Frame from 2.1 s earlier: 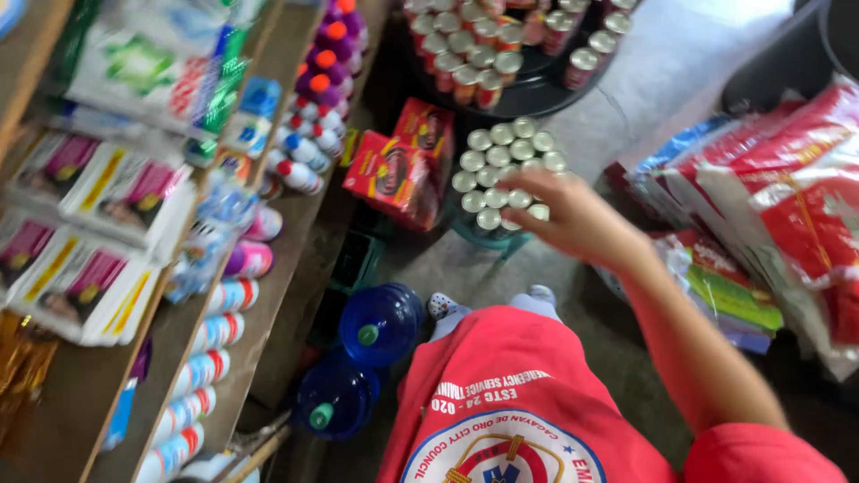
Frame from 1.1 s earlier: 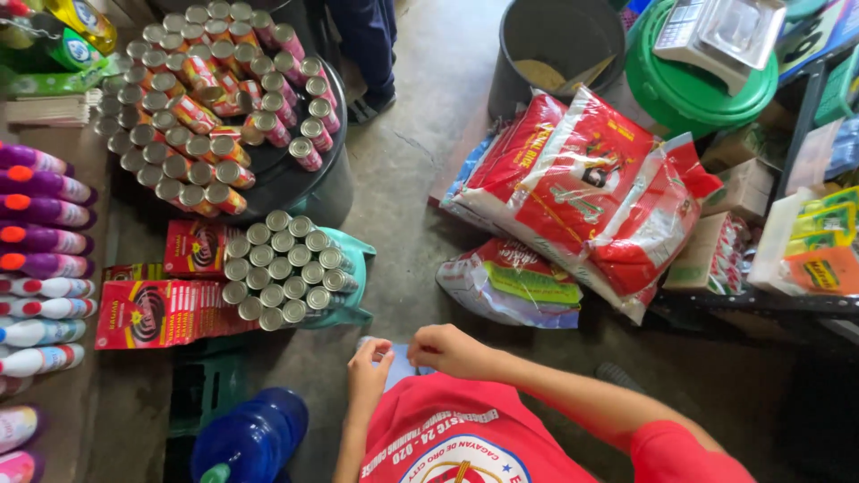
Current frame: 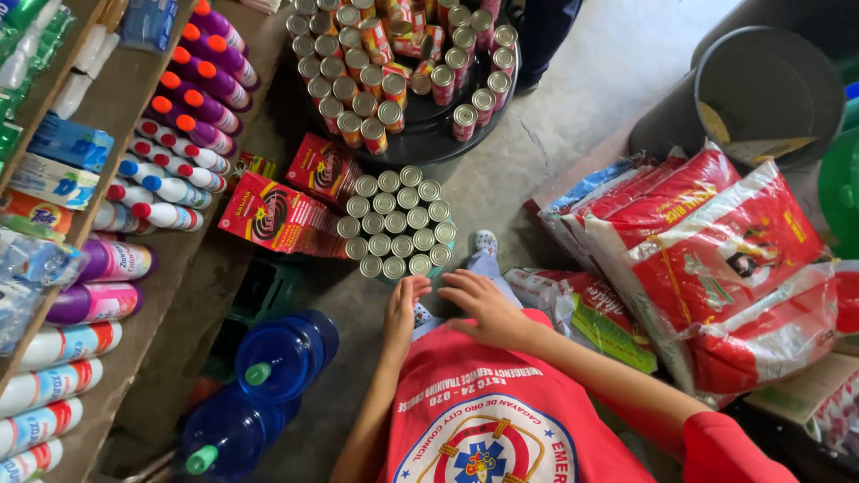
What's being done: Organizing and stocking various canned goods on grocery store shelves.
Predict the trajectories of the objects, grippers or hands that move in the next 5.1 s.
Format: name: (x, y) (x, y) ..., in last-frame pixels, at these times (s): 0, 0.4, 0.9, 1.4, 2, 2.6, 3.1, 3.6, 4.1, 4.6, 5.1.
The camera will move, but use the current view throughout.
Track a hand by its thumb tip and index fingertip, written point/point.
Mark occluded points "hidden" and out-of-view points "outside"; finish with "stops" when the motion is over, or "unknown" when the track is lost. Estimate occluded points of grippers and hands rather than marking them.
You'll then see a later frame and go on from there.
pink Bongga can: (464, 122) (464, 122) (464, 122) (464, 122) (464, 122) (464, 122) (456, 146) (451, 156) (459, 119) (426, 184) (376, 385)
left hand: (406, 279)/(423, 280) (424, 196)/(462, 189) (538, 130)/(573, 145) (583, 148)/(618, 160) (519, 136)/(546, 150) (481, 131)/(504, 132) (469, 158)/(446, 139) (461, 165)/(441, 146) (470, 114)/(440, 114) (437, 191)/(397, 195) (425, 389)/(348, 434)
right hand: (451, 327)/(441, 289) (476, 231)/(479, 173) (532, 185)/(542, 131) (560, 186)/(576, 139) (555, 171)/(564, 129) (556, 119)/(547, 95) (527, 103)/(515, 96) (527, 99)/(514, 94) (485, 126)/(463, 107) (455, 203)/(424, 197) (396, 363)/(376, 366)

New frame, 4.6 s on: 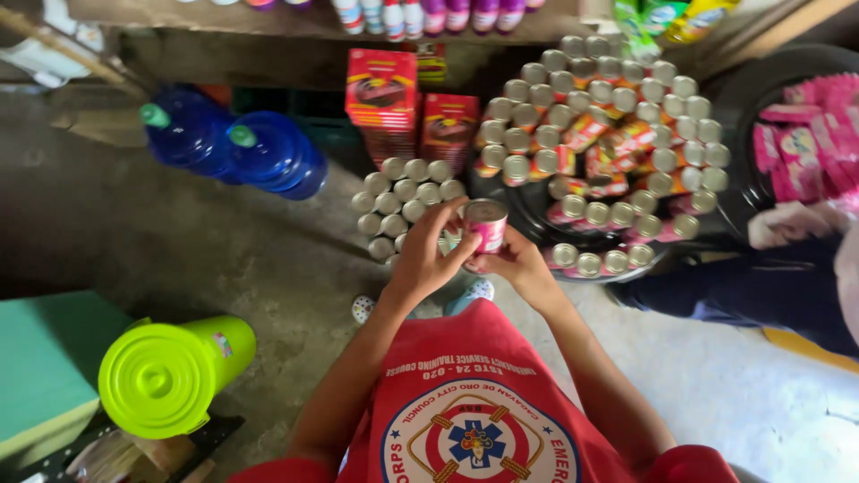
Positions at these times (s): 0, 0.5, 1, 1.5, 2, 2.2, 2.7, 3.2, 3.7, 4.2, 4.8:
pink Bongga can: (485, 227) (273, 248) (112, 248) (21, 118) outside outside outside outside hidden hidden hidden
left hand: (481, 239)/(463, 202) (281, 297)/(211, 240) (145, 292)/(45, 254) (47, 169)/outside outside outside outside unknown
right hand: (477, 261)/(473, 229) (300, 260)/(293, 242) (142, 257)/(136, 238) (50, 134)/(50, 119) outside outside outside outside unknown

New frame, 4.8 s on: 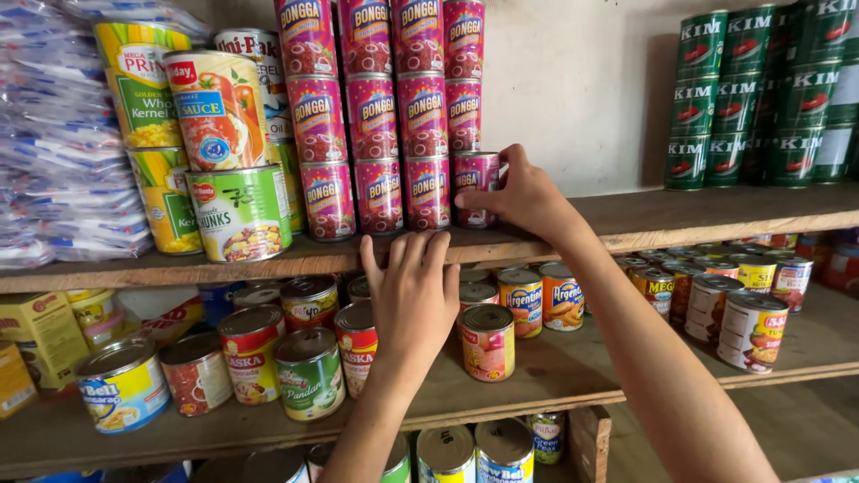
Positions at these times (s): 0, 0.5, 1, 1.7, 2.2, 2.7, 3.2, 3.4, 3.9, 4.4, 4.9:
left hand: (455, 268)/(442, 236) (455, 275)/(435, 240) (346, 414)/(336, 380) outside outside outside unknown
right hand: (458, 204)/(504, 162) (466, 193)/(526, 131) (454, 300)/(467, 264) outside outside outside unknown

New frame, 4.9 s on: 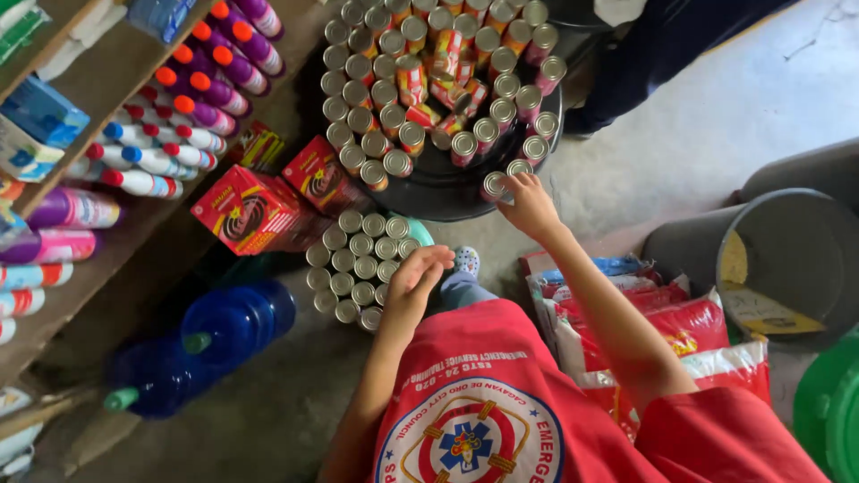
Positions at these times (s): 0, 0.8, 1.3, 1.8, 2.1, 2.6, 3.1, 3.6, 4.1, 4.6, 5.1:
pink Bongga can: (494, 188) (485, 184) (461, 220) (446, 265) (423, 287) (362, 370) (374, 389) (367, 382) (252, 415) outside outside
left hand: (439, 264)/(446, 252) (437, 255)/(443, 248) (449, 257)/(432, 236) (453, 280)/(449, 258) (430, 299)/(428, 275) (377, 398)/(380, 364) (387, 428)/(388, 390) (383, 410)/(394, 387) (283, 436)/(303, 421) outside/(134, 463) outside/(6, 465)
right hand: (496, 204)/(498, 183) (482, 191)/(479, 168) (468, 228)/(450, 193) (442, 257)/(407, 228) (419, 296)/(387, 254) (364, 405)/(347, 360) (363, 425)/(355, 372) (359, 425)/(354, 386) (243, 465)/(228, 420) outside/(52, 479) outside

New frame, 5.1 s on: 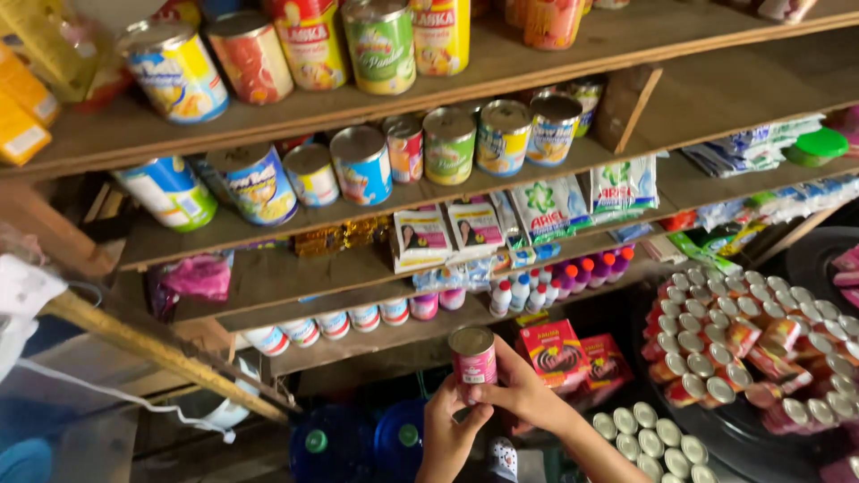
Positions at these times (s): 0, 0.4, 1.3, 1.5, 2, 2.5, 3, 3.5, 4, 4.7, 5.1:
pink Bongga can: (474, 364) (525, 248) outside outside outside outside outside outside outside outside outside
left hand: (491, 405)/(475, 370) (540, 296)/(509, 263) outside outside outside outside outside outside outside outside outside
right hand: (473, 393)/(467, 343) (527, 277)/(531, 207) outside outside outside outside outside outside outside outside outside

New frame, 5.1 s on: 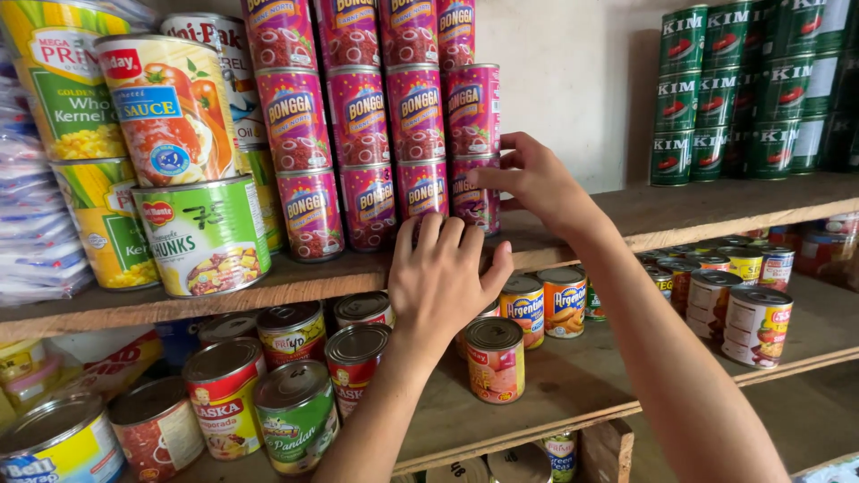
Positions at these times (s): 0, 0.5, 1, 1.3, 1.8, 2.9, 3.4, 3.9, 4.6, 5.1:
pink Bongga can: (475, 193) (473, 194) (480, 194) (480, 191) (475, 194) (455, 182) (446, 182) hidden hidden hidden
right hand: (474, 175)/(484, 153) (487, 168)/(472, 154) (478, 174)/(496, 152) (469, 178)/(504, 151) (464, 181)/(504, 153) (461, 211)/(489, 199) (474, 225)/(497, 213) outside unknown

